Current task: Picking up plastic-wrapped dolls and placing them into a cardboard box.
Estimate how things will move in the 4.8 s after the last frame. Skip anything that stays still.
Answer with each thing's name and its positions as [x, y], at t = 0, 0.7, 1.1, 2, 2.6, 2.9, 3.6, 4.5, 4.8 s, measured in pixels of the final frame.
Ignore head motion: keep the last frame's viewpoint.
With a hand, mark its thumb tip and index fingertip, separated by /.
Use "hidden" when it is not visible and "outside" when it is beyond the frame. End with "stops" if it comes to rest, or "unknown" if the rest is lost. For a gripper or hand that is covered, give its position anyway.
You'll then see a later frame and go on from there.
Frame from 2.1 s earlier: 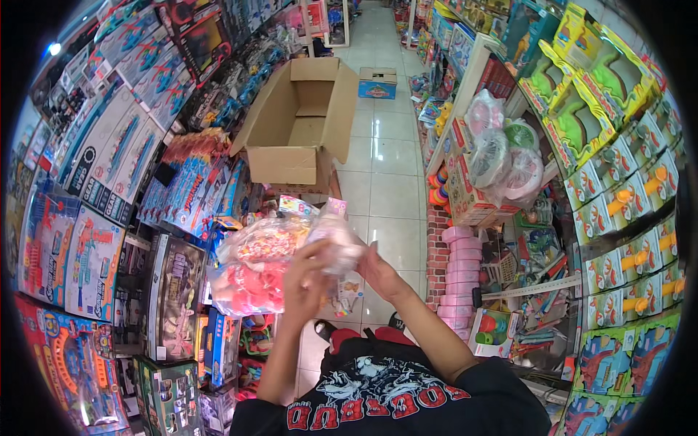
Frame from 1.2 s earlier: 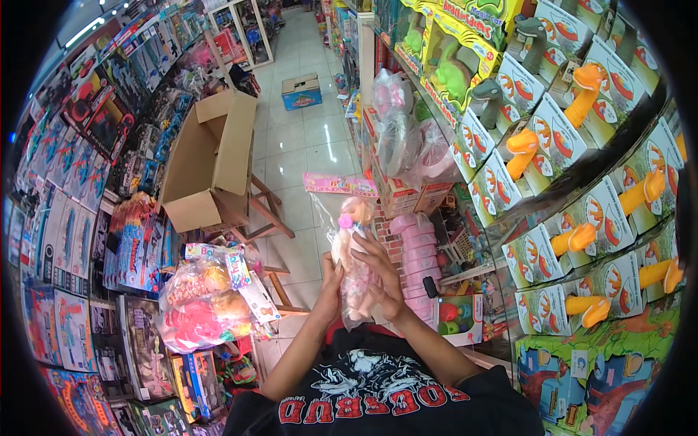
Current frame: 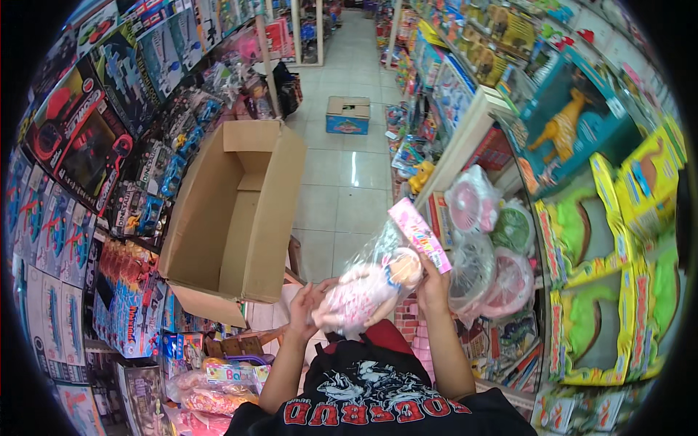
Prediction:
small bagged doll in white dotted dress: [369, 288] [289, 236] [241, 250] [274, 266] [284, 277] [280, 281] [248, 263] stops
left hand: [314, 284]/[342, 281] [270, 259]/[253, 254] [229, 279]/[209, 278] [260, 293]/[259, 291] [269, 298]/[264, 296] [271, 311]/[270, 309] [228, 317]/[223, 316] [410, 359]/[405, 360] [403, 366]/[397, 366]
right hand: [424, 256]/[423, 246] [331, 180]/[301, 182] [248, 206]/[234, 194] [264, 247]/[270, 245] [277, 257]/[269, 255] [270, 259]/[262, 254] [232, 189]/[240, 191] [374, 255]/[377, 252] [357, 267]/[360, 265]

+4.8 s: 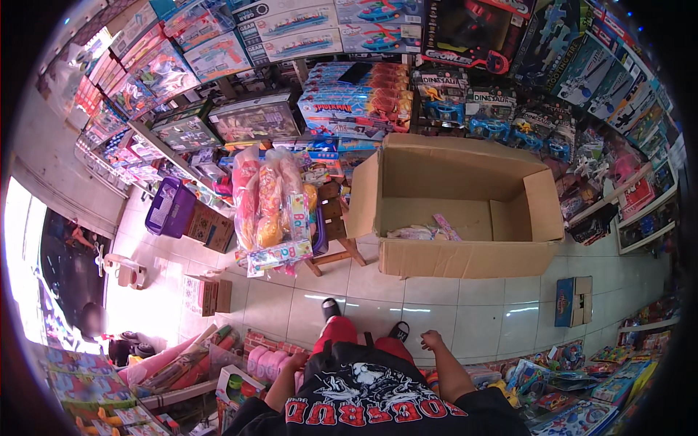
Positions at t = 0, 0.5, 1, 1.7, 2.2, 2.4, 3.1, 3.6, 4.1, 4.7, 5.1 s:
large bagged doll in red dress: [246, 198] [246, 198] [246, 197] [235, 199] [249, 203] [258, 196] [309, 209] [392, 288] [461, 275] [473, 212] [456, 190]
left hand: [310, 366]/[311, 361] [266, 281]/[266, 280] [256, 241]/[253, 236] [234, 240]/[235, 237] [228, 242]/[229, 237] [235, 247]/[235, 239] [265, 231]/[310, 234] [374, 277]/[397, 239] [443, 266]/[447, 224] [400, 227]/[404, 211] [389, 199]/[396, 192]
right hand: [420, 335]/[422, 336] [384, 290]/[383, 291] [274, 242]/[275, 232] [257, 244]/[267, 226] [254, 242]/[268, 226] [268, 243]/[282, 225] [343, 266]/[347, 241] [452, 281]/[483, 272] [470, 309]/[468, 282] [449, 258]/[469, 236] [529, 235]/[513, 215]

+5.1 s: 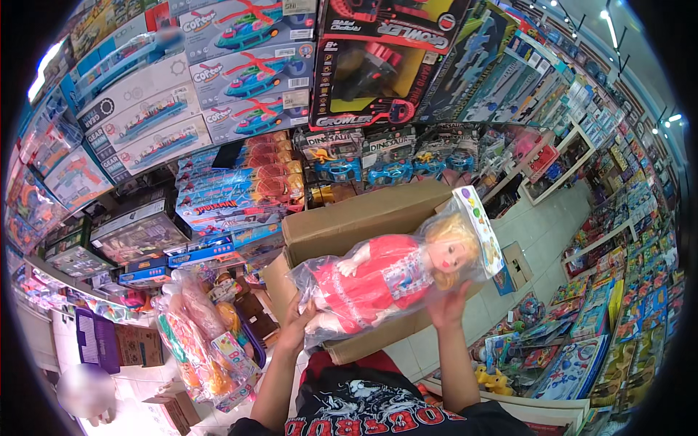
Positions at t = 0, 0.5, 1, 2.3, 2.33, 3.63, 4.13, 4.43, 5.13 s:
large bagged doll in red dress: [384, 275] [378, 268] [352, 281] [344, 283] [343, 284] [359, 285] stops
left hand: [315, 304]/[317, 288] [323, 288]/[312, 280] [313, 284]/[296, 283] [337, 301]/[306, 280] [336, 302]/[305, 281] [311, 338]/[308, 332] [293, 423]/[296, 425] [292, 418]/[294, 421] [237, 414]/[240, 415]
right hand: [468, 282]/[442, 261] [480, 245]/[455, 219] [396, 253]/[392, 256] [381, 275]/[377, 270] [380, 275]/[376, 270] [394, 328]/[397, 327] [400, 376]/[404, 379] [391, 375]/[393, 377] [342, 365]/[342, 365]

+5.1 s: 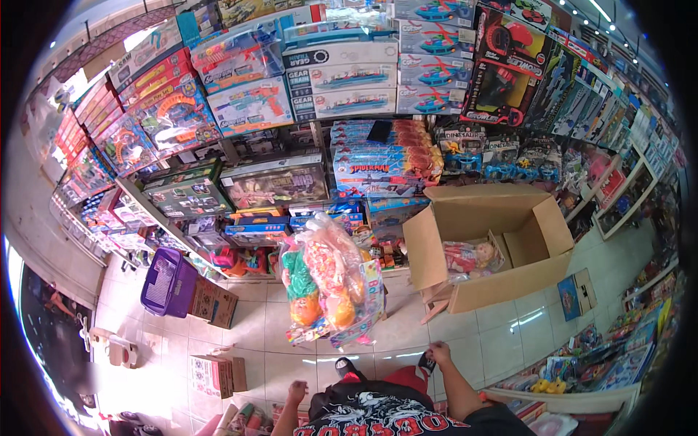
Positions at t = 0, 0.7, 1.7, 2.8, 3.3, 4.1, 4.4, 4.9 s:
bagged doll in orange floral dress: [329, 272] [335, 272] [428, 283] [531, 305] [512, 275] [503, 240] [501, 239] [488, 246]
left hand: [307, 380]/[308, 383] [334, 323]/[328, 314] [381, 337]/[375, 311] [466, 309]/[445, 297] [444, 261]/[444, 257] [476, 236]/[465, 234] [492, 245]/[476, 235] [476, 251]/[466, 235]
right hand: [429, 343]/[429, 344] [356, 311]/[362, 306] [475, 317]/[466, 283] [570, 310]/[564, 300] [557, 282]/[553, 277] [535, 238]/[537, 239] [515, 229]/[512, 240] [501, 241]/[508, 238]

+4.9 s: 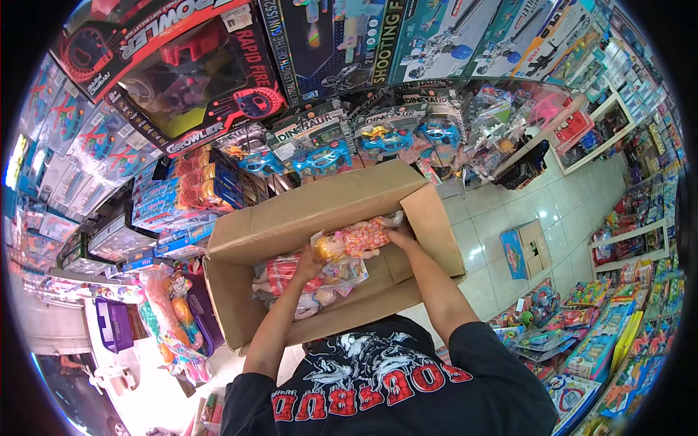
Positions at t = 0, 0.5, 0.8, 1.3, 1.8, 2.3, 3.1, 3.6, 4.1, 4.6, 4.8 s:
left hand: [330, 258]/[315, 237] [327, 266]/[319, 267] [321, 265]/[310, 262] [317, 264]/[315, 257] [203, 295]/[209, 302] [298, 373]/[300, 371] [283, 386]/[289, 386] [280, 403]/[286, 404] [230, 381]/[234, 382] [157, 340]/[156, 336] [167, 342]/[166, 336]
right hand: [381, 226]/[398, 215] [371, 239]/[390, 226] [364, 234]/[378, 223] [363, 236]/[374, 231] [448, 194]/[446, 191] [417, 283]/[409, 281] [350, 330]/[356, 327] [330, 345]/[338, 345] [282, 338]/[290, 338] [237, 311]/[243, 305] [212, 322]/[215, 305]

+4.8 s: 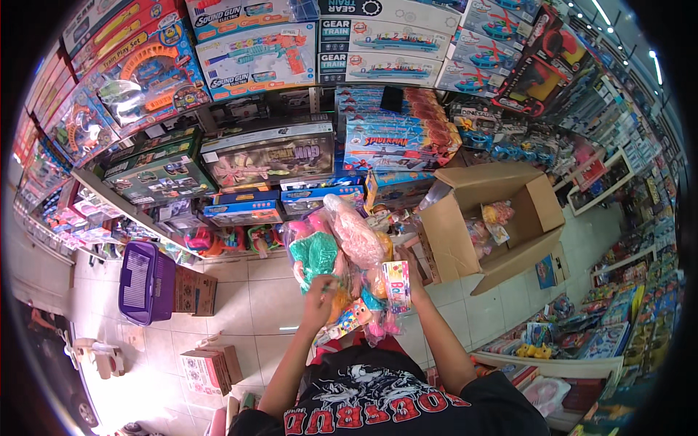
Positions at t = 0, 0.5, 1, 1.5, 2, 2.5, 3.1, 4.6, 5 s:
bagged doll in pale pink dress: [360, 242] [347, 256] [382, 265] [458, 327] [505, 332] [531, 319] [550, 272] [515, 235] [513, 237]
left hand: [334, 288]/[333, 281] [357, 305]/[355, 287] [365, 313]/[355, 291] [382, 328]/[390, 309] [405, 290]/[419, 288] [439, 307]/[444, 300] [476, 266]/[476, 260] [493, 254]/[475, 248] [490, 261]/[472, 257]
right hand: [392, 268]/[399, 250] [363, 294]/[373, 271] [386, 320]/[390, 305] [507, 327]/[503, 309] [530, 323]/[524, 309] [542, 319]/[538, 310] [552, 285]/[549, 278] unknown

